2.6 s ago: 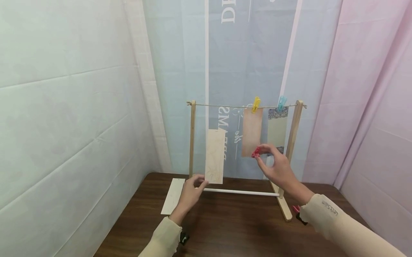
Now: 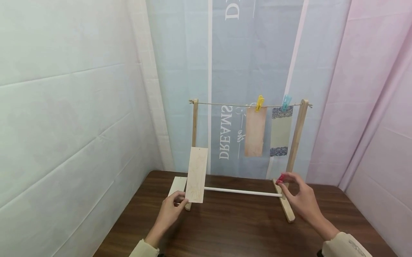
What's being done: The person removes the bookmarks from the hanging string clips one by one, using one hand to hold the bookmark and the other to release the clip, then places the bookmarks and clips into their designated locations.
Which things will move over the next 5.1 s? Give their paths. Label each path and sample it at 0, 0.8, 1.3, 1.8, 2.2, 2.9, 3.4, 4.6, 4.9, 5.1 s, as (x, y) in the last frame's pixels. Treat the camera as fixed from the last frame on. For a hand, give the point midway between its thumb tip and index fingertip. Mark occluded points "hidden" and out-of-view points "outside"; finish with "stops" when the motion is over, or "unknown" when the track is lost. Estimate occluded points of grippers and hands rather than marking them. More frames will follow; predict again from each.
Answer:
cream bookmark: (196, 175) (188, 180) (180, 181) (175, 180) (174, 184) (171, 187) (172, 190) (173, 196) stops
red clothespin: (281, 178) (290, 189) (294, 193) (299, 196) (304, 197) (311, 199) (314, 199) (312, 207) stops
left hand: (190, 201) (182, 206) (174, 207) (168, 205) (165, 206) (161, 208) (161, 210) (164, 214) stops
right hand: (287, 182) (295, 192) (299, 197) (304, 199) (309, 200) (317, 202) (321, 202) (320, 209) stops

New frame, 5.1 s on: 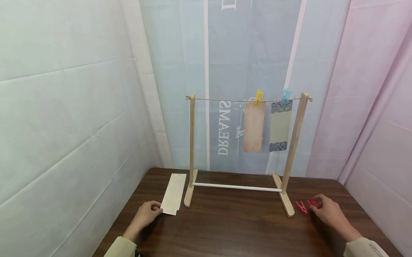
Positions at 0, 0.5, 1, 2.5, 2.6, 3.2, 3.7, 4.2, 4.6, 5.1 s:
left hand: (163, 211) (162, 211) (162, 212) (163, 211) (163, 212) (164, 212) (165, 210) (172, 203) (177, 197) (184, 192)
right hand: (320, 206) (318, 206) (317, 207) (317, 206) (317, 206) (317, 206) (317, 204) (317, 196) (316, 188) (314, 181)

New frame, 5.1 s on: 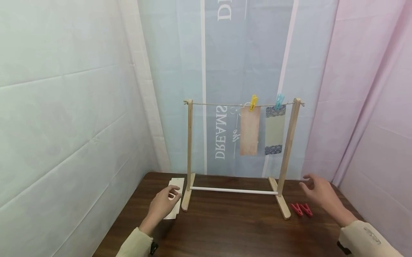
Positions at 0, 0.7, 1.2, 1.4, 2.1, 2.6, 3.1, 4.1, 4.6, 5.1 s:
left hand: (182, 194) (195, 184) (200, 180) (204, 179) (219, 172) (225, 164) (229, 159) (241, 153) (244, 153) (246, 154)
right hand: (308, 183) (303, 167) (292, 157) (289, 152) (283, 141) (278, 135) (271, 128) (265, 109) (260, 104) (261, 100)

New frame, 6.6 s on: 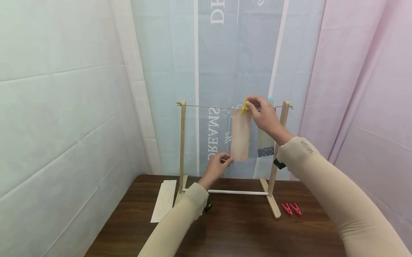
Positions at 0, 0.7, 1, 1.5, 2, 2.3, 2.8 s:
peach bookmark: (240, 136) (240, 136) (240, 136) (241, 137) (239, 138) (238, 141) (234, 144)
left hand: (236, 160) (235, 159) (235, 160) (236, 161) (234, 163) (233, 164) (229, 168)

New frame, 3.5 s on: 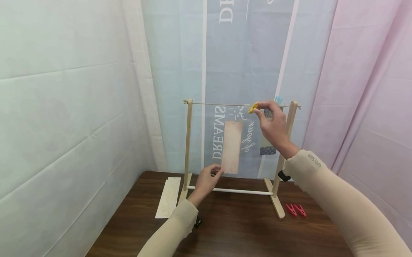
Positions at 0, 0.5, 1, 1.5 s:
peach bookmark: (232, 147) (228, 150) (223, 154) (218, 158)
yellow clothespin: (254, 109) (254, 117) (257, 127) (263, 138)
left hand: (227, 171) (223, 174) (218, 178) (213, 183)
right hand: (260, 107) (260, 116) (264, 128) (269, 139)

